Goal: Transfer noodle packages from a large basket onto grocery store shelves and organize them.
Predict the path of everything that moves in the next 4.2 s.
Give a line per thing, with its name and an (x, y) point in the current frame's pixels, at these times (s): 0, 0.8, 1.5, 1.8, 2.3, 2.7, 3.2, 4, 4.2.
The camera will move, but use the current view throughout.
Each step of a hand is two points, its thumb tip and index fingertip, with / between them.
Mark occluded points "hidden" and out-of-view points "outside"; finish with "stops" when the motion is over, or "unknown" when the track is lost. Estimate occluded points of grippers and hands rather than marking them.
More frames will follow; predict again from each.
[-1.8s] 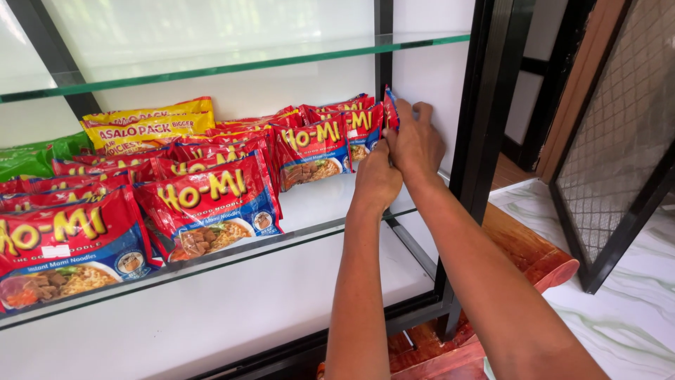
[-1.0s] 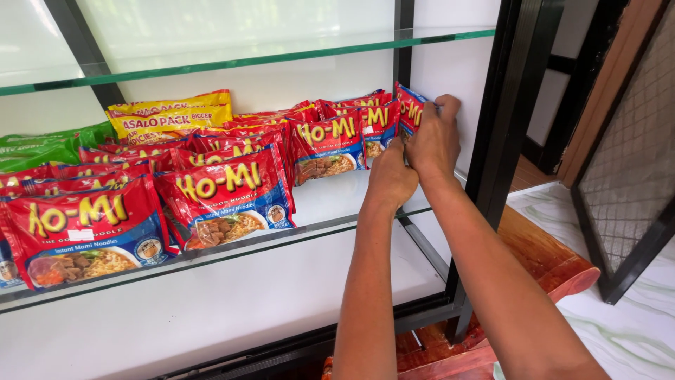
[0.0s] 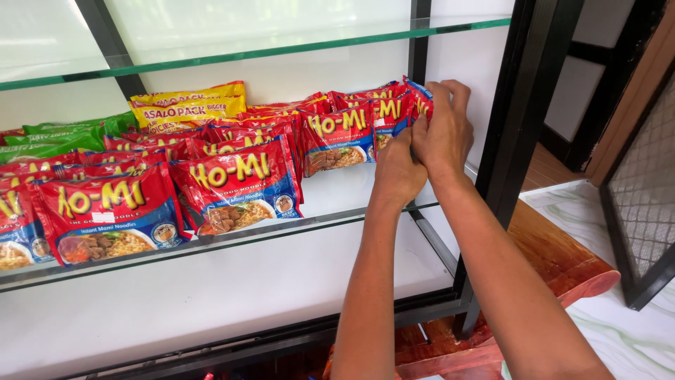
red and blue Ho-Mi noodle packet: (419, 103) (452, 107) stops
red and blue Ho-Mi noodle packet: (339, 140) (354, 131) (388, 125) (383, 121) (415, 118) stops
left hand: (418, 160)/(416, 135) (362, 156)/(346, 139) (409, 172)/(399, 151) (408, 170)/(400, 152) (399, 180)/(379, 143) (259, 336)/(230, 274) outside outside outside
right hand: (425, 121)/(432, 89) (364, 146)/(360, 108) (408, 130)/(396, 103) (403, 136)/(402, 104) (387, 133)/(383, 91) (247, 274)/(197, 235) outside outside outside

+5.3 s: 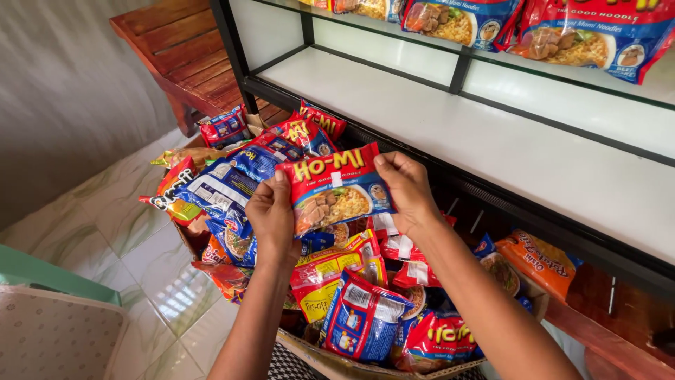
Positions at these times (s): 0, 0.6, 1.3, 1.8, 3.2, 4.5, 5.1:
red and blue Ho-Mi noodle packet: (335, 190) (569, 60) outside outside outside hidden hidden
left hand: (277, 172)/(290, 181) (474, 119)/(483, 55) outside outside outside (273, 222)/(267, 194) (261, 195)/(252, 172)
right hand: (377, 158)/(371, 163) (631, 91)/outside outside outside outside (301, 197)/(301, 190) (291, 173)/(285, 159)

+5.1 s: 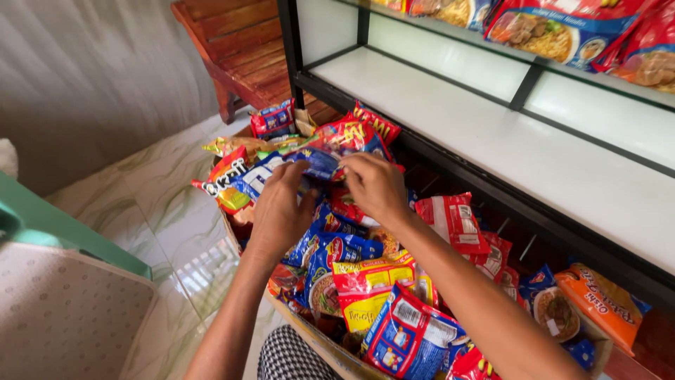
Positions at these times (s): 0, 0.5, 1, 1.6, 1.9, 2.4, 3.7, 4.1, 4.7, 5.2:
red and blue Ho-Mi noodle packet: (322, 166) (400, 172) (418, 187) (395, 196) (420, 173) (396, 184) outside outside outside outside
left hand: (314, 193)/(308, 168) (362, 149)/(367, 168) (374, 147)/(367, 165) (353, 169)/(345, 183) (363, 173)/(374, 177) (359, 186)/(359, 185) (595, 102)/(598, 94) outside outside outside
right hand: (344, 173)/(341, 159) (444, 143)/(436, 146) (471, 159)/(452, 160) (445, 168)/(437, 174) (480, 154)/(448, 164) (442, 172)/(434, 167) outside outside outside outside

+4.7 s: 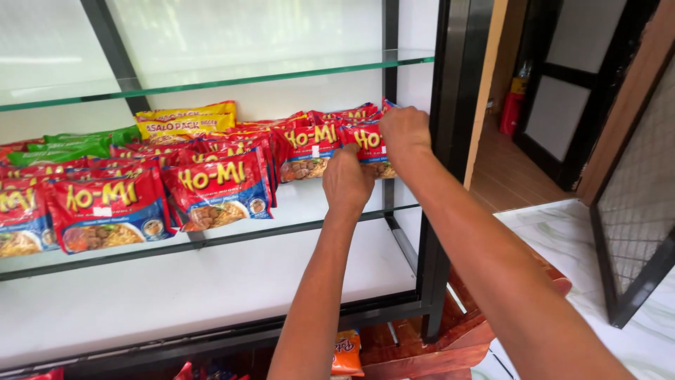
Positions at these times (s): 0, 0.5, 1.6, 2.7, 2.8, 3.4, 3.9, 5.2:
left hand: (368, 168)/(358, 151) (373, 172)/(364, 153) outside outside outside outside outside outside
right hand: (399, 134)/(397, 130) (388, 140)/(385, 114) outside outside outside outside outside outside

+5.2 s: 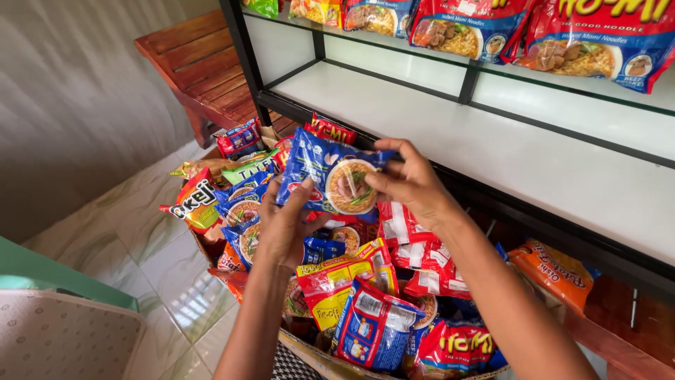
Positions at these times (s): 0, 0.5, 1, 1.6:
blue Lucky Me beef noodle packet: (335, 177) (347, 187) (356, 188) (344, 180)
left hand: (308, 182)/(307, 176) (300, 181)/(310, 195) (307, 190)/(321, 193) (312, 169)/(306, 161)
right hand: (369, 177)/(371, 153) (390, 150)/(396, 163) (403, 137)/(388, 148) (378, 161)/(366, 146)

